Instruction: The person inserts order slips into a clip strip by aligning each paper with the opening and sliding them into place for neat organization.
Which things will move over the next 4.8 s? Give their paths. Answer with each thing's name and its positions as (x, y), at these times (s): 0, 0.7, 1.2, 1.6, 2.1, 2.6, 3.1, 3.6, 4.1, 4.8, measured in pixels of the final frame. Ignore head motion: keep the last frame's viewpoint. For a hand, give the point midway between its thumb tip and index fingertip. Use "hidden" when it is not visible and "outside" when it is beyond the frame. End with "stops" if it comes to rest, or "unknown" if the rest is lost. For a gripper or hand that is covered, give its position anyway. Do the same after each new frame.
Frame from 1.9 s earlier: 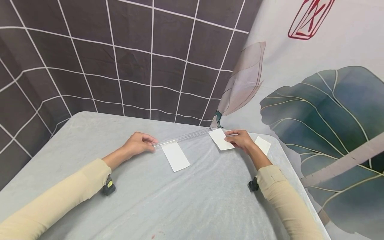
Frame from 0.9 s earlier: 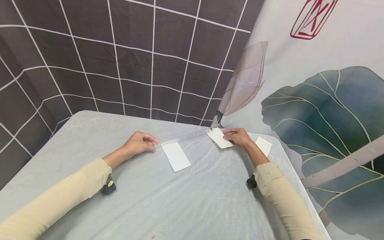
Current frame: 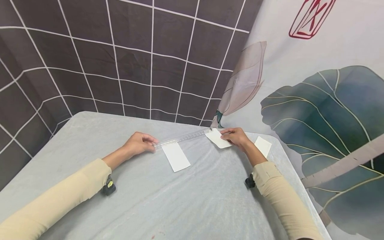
white paper order slip: (218, 138) (217, 139) (216, 139) (215, 139) (214, 140) (213, 140) (212, 141) (211, 141) stops
right hand: (223, 135) (222, 136) (221, 136) (220, 136) (219, 136) (218, 137) (216, 137) (215, 137) stops

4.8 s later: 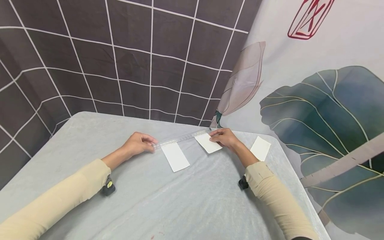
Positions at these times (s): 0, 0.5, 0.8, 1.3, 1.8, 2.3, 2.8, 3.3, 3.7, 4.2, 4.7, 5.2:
white paper order slip: (208, 143) (207, 143) (206, 144) (205, 144) (204, 144) (203, 144) (202, 145) (200, 146) (198, 146) (197, 147) stops
right hand: (212, 138) (211, 138) (210, 139) (209, 139) (208, 139) (207, 140) (206, 140) (204, 140) (203, 141) (201, 141) (200, 142) (198, 142)

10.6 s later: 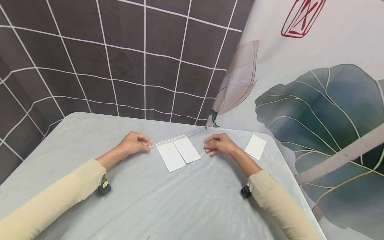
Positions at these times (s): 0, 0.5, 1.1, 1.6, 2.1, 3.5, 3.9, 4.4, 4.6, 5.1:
right hand: (207, 144) (212, 144) (219, 142) (227, 141) (231, 140) (240, 141) (245, 142) (248, 143) (250, 143) (253, 145)

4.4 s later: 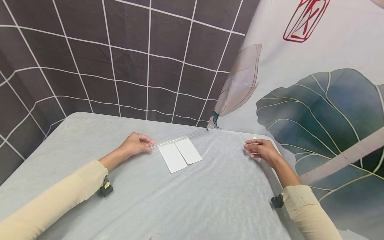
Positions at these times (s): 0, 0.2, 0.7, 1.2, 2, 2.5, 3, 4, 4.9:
right hand: (249, 144) (251, 145) (254, 146) (256, 147) (259, 148) (259, 147) (260, 148) (266, 152) (266, 154)

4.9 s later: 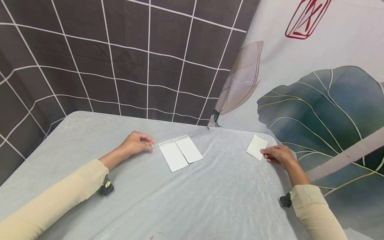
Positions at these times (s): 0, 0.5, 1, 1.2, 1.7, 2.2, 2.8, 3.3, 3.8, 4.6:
right hand: (267, 152) (264, 154) (265, 154) (266, 153) (268, 151) (270, 150) (269, 148) (270, 146) (266, 144) (261, 143)

